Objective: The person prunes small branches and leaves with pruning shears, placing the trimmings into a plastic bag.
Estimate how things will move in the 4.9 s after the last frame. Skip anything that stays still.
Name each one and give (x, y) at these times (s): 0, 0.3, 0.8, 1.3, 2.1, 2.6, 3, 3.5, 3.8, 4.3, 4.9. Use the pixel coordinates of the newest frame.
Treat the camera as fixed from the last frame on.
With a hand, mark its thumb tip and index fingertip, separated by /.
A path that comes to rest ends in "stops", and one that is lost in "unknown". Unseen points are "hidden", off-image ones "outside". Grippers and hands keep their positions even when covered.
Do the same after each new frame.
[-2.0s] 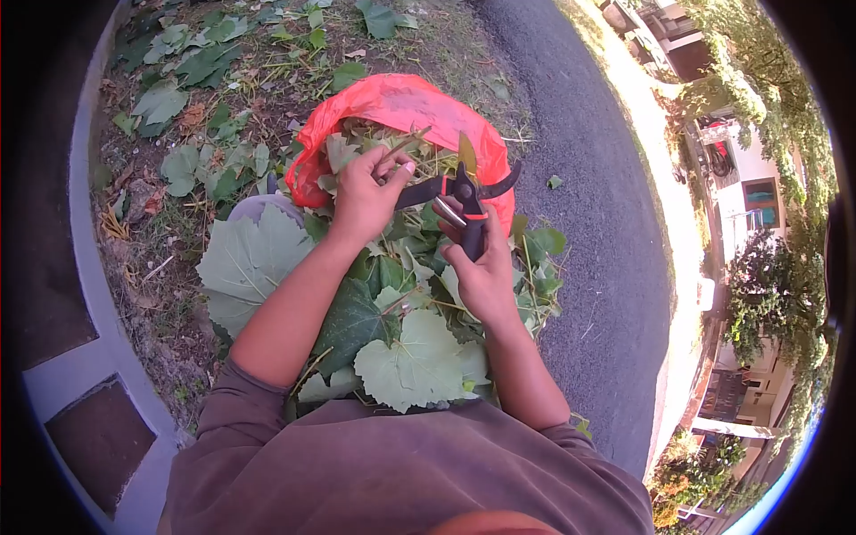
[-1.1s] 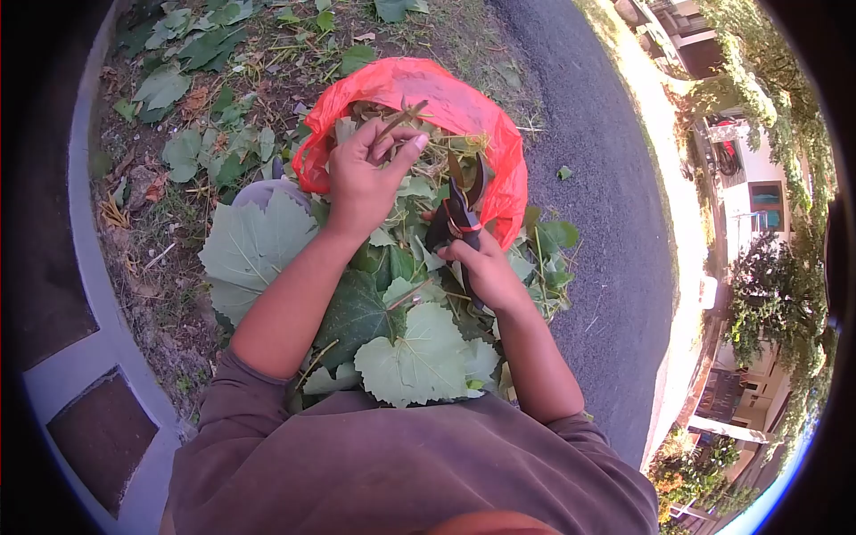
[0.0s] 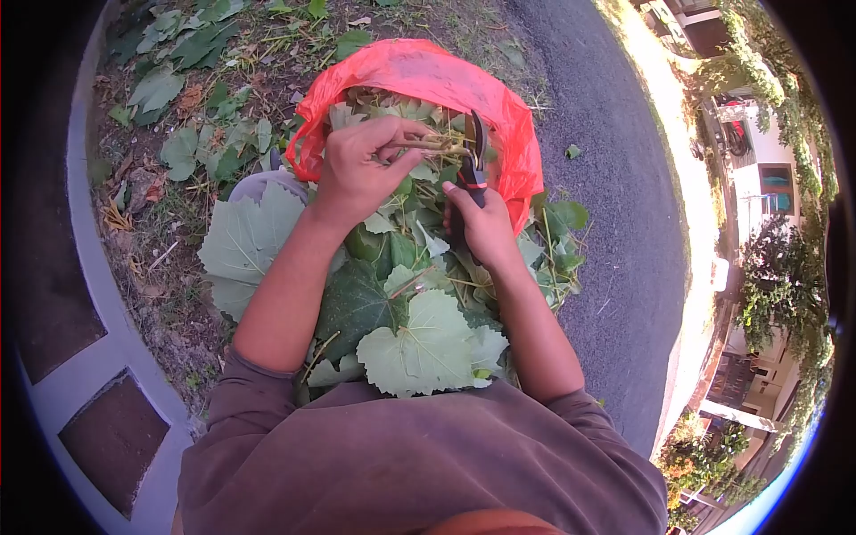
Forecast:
black and red pruning shears: (473, 171) (467, 174) (466, 170) (446, 177) (456, 169) (441, 153) (434, 155) (430, 162) (426, 162) (426, 159) (426, 167)
thin green vine stem: (423, 144) (413, 130) (409, 131) (391, 110) (411, 123) (391, 113) (394, 122) (411, 126) (401, 129) (365, 99) (377, 105)
left hand: (412, 154)/(411, 135) (414, 143)/(407, 133) (426, 140)/(416, 129) (410, 124)/(401, 117) (431, 140)/(416, 141) (416, 132)/(403, 132) (408, 131)/(403, 111) (423, 135)/(417, 129) (413, 138)/(410, 125) (397, 123)/(390, 117) (399, 141)/(368, 135)
right hand: (447, 185)/(451, 208) (446, 190)/(442, 197) (445, 183)/(440, 201) (429, 191)/(424, 194) (436, 180)/(440, 206) (429, 172)/(440, 181) (429, 175)/(435, 180) (427, 176)/(433, 182) (419, 178)/(426, 195) (422, 179)/(420, 184) (420, 187)/(426, 191)

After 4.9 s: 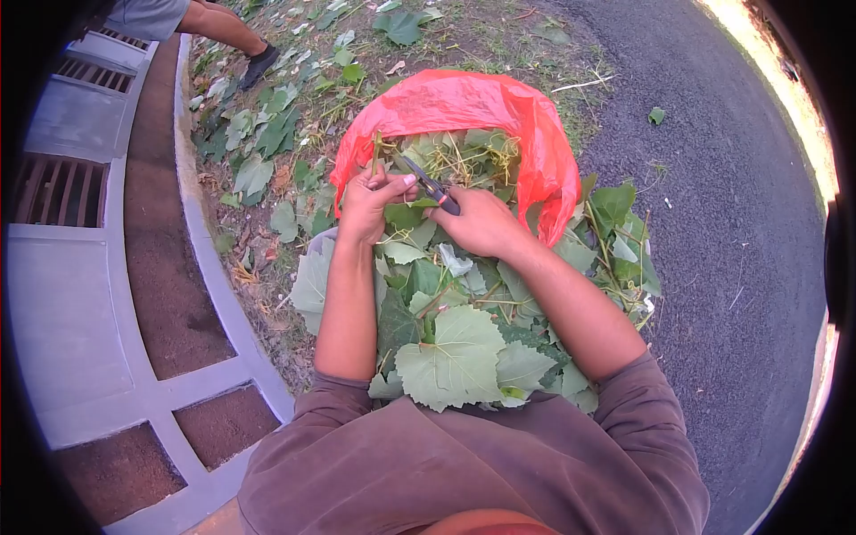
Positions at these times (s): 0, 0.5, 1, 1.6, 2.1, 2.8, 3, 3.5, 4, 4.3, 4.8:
black and red pruning shears: (439, 194) (437, 192) (438, 189) (446, 177) (442, 176) (448, 173) (446, 170) (443, 167) (455, 168) (444, 181) (453, 171)
thin green vine stem: (374, 158) (375, 156) (382, 158) (378, 155) (391, 152) (428, 164) (430, 164) (422, 162) (393, 147) (409, 150) (436, 164)
left hand: (407, 180)/(378, 184) (408, 177)/(380, 184) (410, 176)/(385, 182) (405, 167)/(388, 179) (382, 158)/(395, 175) (427, 172)/(430, 189) (429, 174)/(432, 183) (417, 171)/(415, 185) (390, 162)/(392, 177) (408, 166)/(408, 171) (439, 184)/(433, 182)
right hand: (431, 215)/(452, 215) (431, 210)/(449, 214) (434, 214)/(448, 211) (433, 199)/(445, 209) (432, 199)/(442, 200) (435, 193)/(450, 186) (434, 193)/(451, 188) (429, 188)/(450, 198) (441, 194)/(446, 194) (436, 208)/(448, 196) (443, 189)/(457, 184)

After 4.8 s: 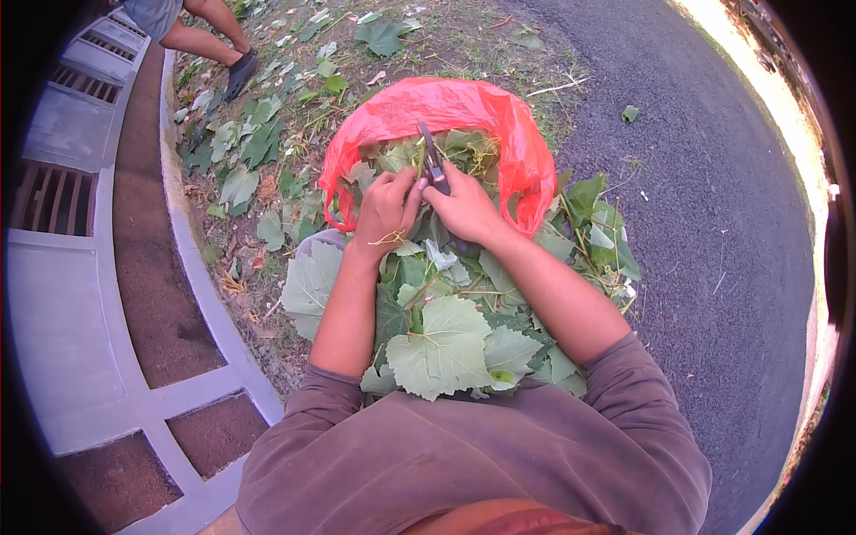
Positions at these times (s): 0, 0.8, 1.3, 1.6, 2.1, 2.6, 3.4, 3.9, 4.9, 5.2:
black and red pruning shears: (435, 170) (432, 171) (435, 169) (434, 170) (426, 175) (431, 168) (429, 174) (423, 186) (434, 174) (427, 180)
thin green vine stem: (419, 163) (411, 159) (414, 161) (410, 161) (399, 161) (395, 153) (402, 162) (382, 158) (387, 156) (401, 162)
left hand: (422, 182)/(416, 180) (407, 174)/(409, 165) (413, 179)/(415, 168) (404, 176)/(411, 169) (389, 170)/(401, 172) (389, 168)/(398, 165) (392, 169)/(396, 165) (371, 162)/(375, 154) (377, 160)/(381, 154) (394, 168)/(395, 162)
right hand: (426, 187)/(439, 183) (422, 195)/(431, 186) (423, 184)/(434, 185) (422, 187)/(438, 193) (417, 198)/(432, 196) (420, 187)/(436, 198) (415, 191)/(433, 201) (412, 203)/(432, 203) (417, 191)/(433, 199) (414, 199)/(432, 199)

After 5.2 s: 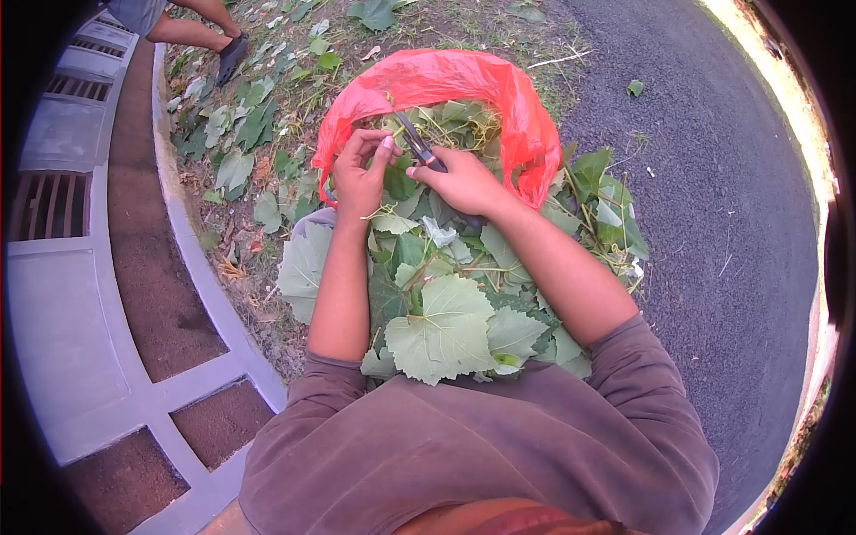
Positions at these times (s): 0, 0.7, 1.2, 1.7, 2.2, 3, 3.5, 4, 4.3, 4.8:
right hand: (411, 173)/(430, 174) (407, 179)/(432, 191) (409, 173)/(416, 183) (410, 170)/(431, 189) (403, 177)/(419, 186) (407, 173)/(425, 183) (410, 177)/(431, 188) (405, 179)/(421, 188) (405, 181)/(427, 195) (405, 176)/(428, 186)

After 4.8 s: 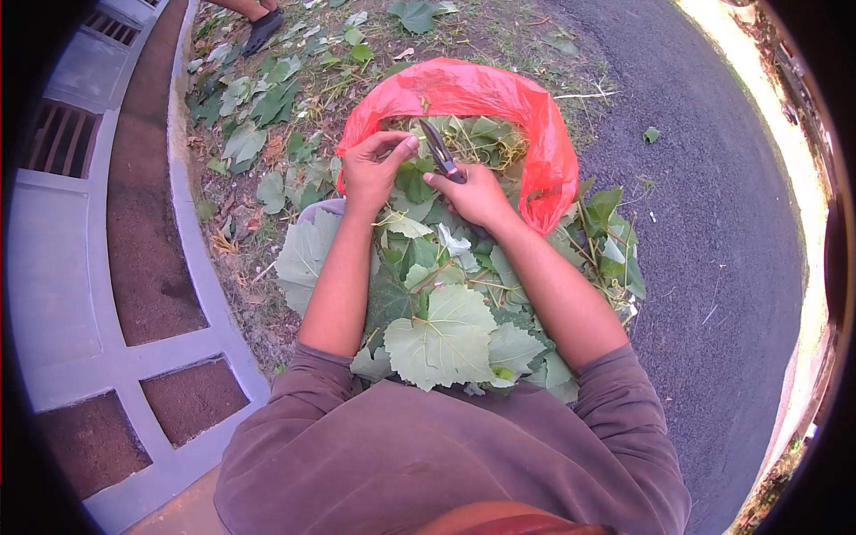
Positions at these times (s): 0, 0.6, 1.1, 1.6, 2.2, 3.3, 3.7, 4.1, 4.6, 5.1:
black and red pruning shears: (445, 162) (443, 164) (444, 167) (442, 166) (441, 164) (449, 162) (453, 152) (452, 144) (450, 149) (434, 148)
left hand: (411, 142)/(411, 134) (422, 150)/(422, 137) (421, 152)/(422, 141) (421, 148)/(421, 139) (399, 134)/(397, 124) (405, 134)/(406, 126) (424, 149)/(425, 140) (429, 150)/(438, 131) (450, 177)/(448, 138) (444, 171)/(444, 132)
right hand: (427, 181)/(447, 195) (426, 182)/(438, 192) (428, 185)/(442, 194) (427, 184)/(438, 193) (424, 189)/(435, 193) (425, 187)/(448, 165) (429, 176)/(461, 143) (433, 170)/(456, 136) (432, 164)/(465, 121) (451, 150)/(454, 133)

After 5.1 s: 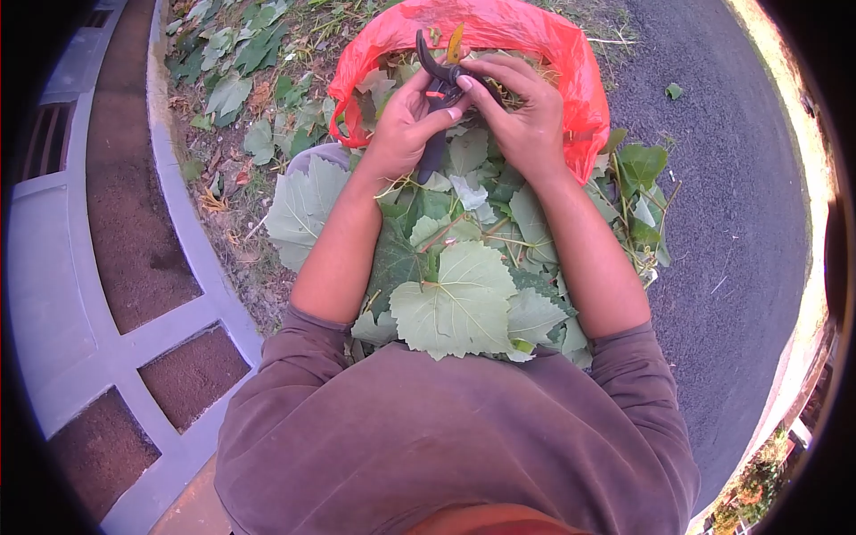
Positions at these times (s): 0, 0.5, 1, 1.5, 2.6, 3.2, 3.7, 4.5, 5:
black and red pruning shears: (447, 82) (448, 82) (450, 82) (448, 82) (452, 84) (453, 84) (453, 85) (429, 130) (472, 88)
left hand: (459, 109)/(458, 63) (466, 105)/(465, 58) (463, 108)/(463, 63) (461, 105)/(461, 61) (462, 105)/(466, 59) (462, 105)/(462, 57) (460, 111)/(450, 45) (406, 128)/(325, 37) (324, 96)/(377, 34)
right hand: (468, 84)/(472, 64) (466, 87)/(473, 72) (466, 86)/(470, 68) (467, 84)/(470, 67) (467, 89)/(470, 71) (469, 88)/(472, 74) (470, 94)/(473, 47) (443, 180)/(424, 138) (445, 123)/(450, 123)

